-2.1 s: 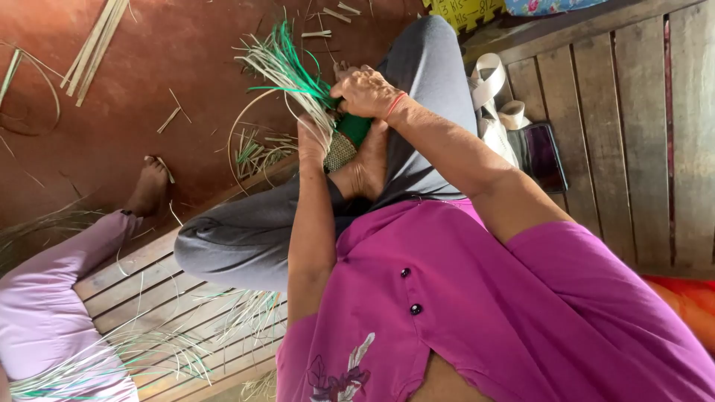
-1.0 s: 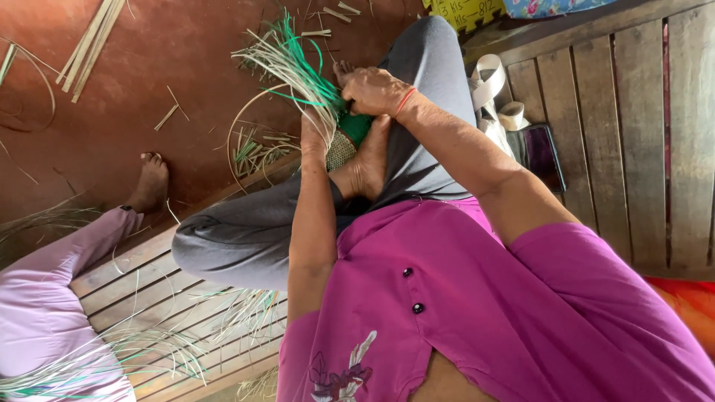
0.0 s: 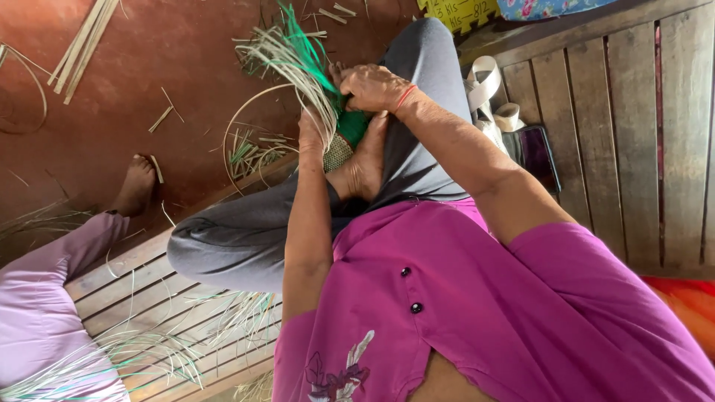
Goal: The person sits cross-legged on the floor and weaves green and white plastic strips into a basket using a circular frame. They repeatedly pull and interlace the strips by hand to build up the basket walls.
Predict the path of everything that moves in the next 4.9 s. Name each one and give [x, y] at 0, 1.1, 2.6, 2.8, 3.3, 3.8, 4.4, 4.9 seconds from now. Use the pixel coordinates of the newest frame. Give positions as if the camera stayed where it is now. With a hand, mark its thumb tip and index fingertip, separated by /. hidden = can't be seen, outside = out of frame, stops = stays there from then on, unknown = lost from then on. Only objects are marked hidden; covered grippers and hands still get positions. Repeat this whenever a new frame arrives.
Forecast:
left hand: [334, 104]/[330, 97] [327, 114]/[331, 117] [333, 110]/[334, 103] [331, 110]/[332, 104] [329, 105]/[329, 99] [326, 104]/[327, 101] [331, 108]/[331, 107] [325, 116]/[331, 125]
right hand: [347, 111]/[345, 101] [351, 111]/[345, 103] [349, 111]/[340, 95] [351, 106]/[346, 93] [348, 106]/[340, 92] [347, 109]/[342, 98] [338, 89]/[334, 85] [344, 99]/[335, 84]

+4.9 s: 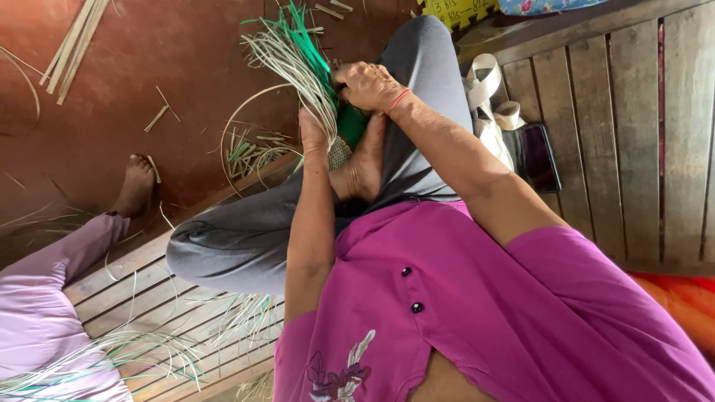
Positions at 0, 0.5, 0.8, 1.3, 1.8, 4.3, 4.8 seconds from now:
green and white woven basket piece with loose strips: [335, 115] [336, 114] [325, 126] [310, 123] [309, 129] [332, 136] [331, 133]
left hand: [322, 113]/[329, 123] [321, 96]/[333, 84] [317, 94]/[328, 81] [296, 98]/[303, 80] [284, 93]/[284, 70] outside/[10, 2] [251, 80]/[238, 62]
right hand: [342, 96]/[332, 80] [345, 86]/[346, 95] [295, 101]/[299, 82] [325, 134]/[320, 102] [335, 153]/[339, 125] [494, 234]/[485, 232] [504, 265]/[511, 286]

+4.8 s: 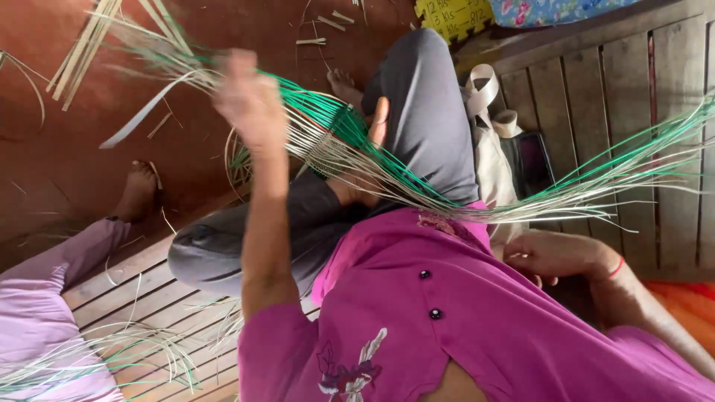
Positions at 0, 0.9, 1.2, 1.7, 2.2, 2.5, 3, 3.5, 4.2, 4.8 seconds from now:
left hand: [255, 79]/[243, 61] [288, 152]/[293, 151] [301, 157]/[283, 149] [302, 159]/[292, 156] [306, 150]/[286, 144] [298, 116]/[286, 122] [112, 75]/[79, 68] [347, 155]/[341, 133] [364, 165]/[354, 140] [340, 135]/[334, 110]
right hand: [501, 261]/[509, 282] [337, 115]/[346, 113] [338, 113]/[347, 111] [337, 112]/[345, 109] [335, 111]/[343, 110] [336, 110]/[340, 108] [334, 110]/[336, 108] [339, 99]/[331, 98] [316, 99]/[319, 101] [331, 86]/[324, 77]

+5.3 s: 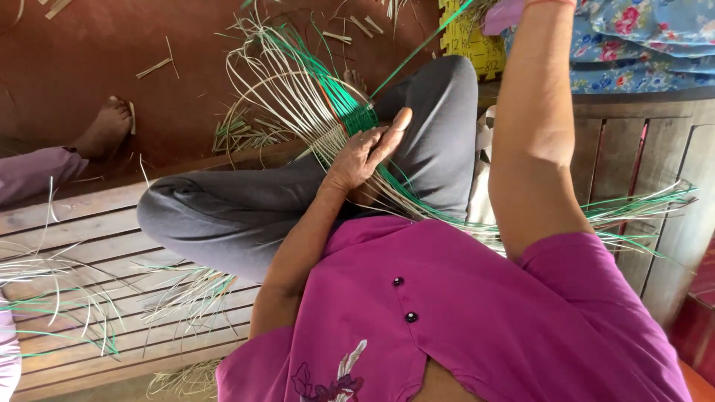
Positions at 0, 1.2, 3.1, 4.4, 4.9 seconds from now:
green and white woven basket piece with loose strips: [346, 126] [355, 132] [365, 131] [371, 115] [352, 121]
left hand: [408, 145]/[407, 119] [355, 101]/[354, 108] [362, 116]/[359, 108] [359, 98]/[357, 90] [349, 94]/[342, 94]
right hand: outside [360, 96]/[363, 101] outside [457, 15]/[452, 35] [358, 79]/[358, 84]

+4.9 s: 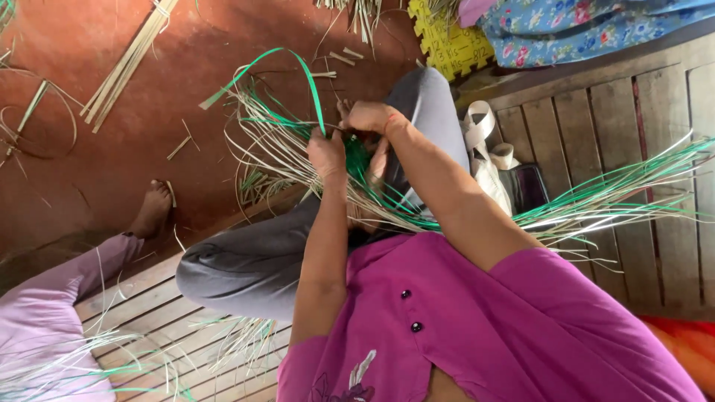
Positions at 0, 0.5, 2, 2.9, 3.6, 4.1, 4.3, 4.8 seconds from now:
green and white woven basket piece with loose strips: [346, 154] [342, 156] [329, 161] [326, 159] [333, 158] stops
left hand: [337, 131]/[331, 132] [322, 124]/[326, 132] [295, 187]/[303, 185] outside [276, 190]/[259, 182] [311, 185]/[298, 177] stops
right hand: [340, 115]/[343, 119] [425, 18]/[430, 26] [337, 130]/[345, 140] [337, 125]/[345, 137] [346, 137]/[358, 136] [350, 139]/[361, 139] [347, 143]/[351, 136] [347, 137]/[347, 124]

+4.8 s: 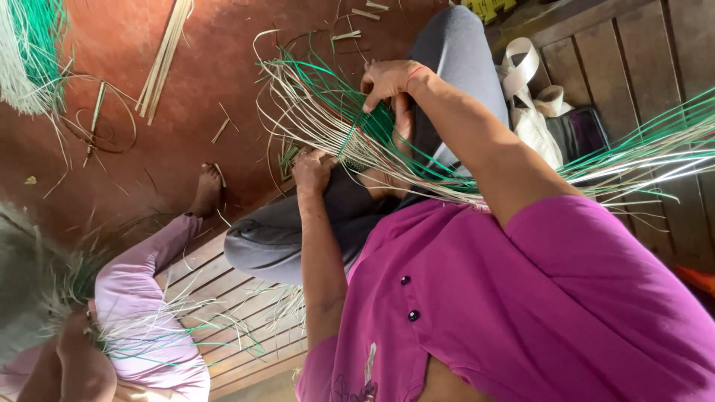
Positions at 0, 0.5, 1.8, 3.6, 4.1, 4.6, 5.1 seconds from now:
right hand: [364, 106]/[365, 91] [365, 115]/[370, 118] [359, 122]/[365, 56] [374, 104]/[363, 93] [313, 145]/[312, 120] unknown

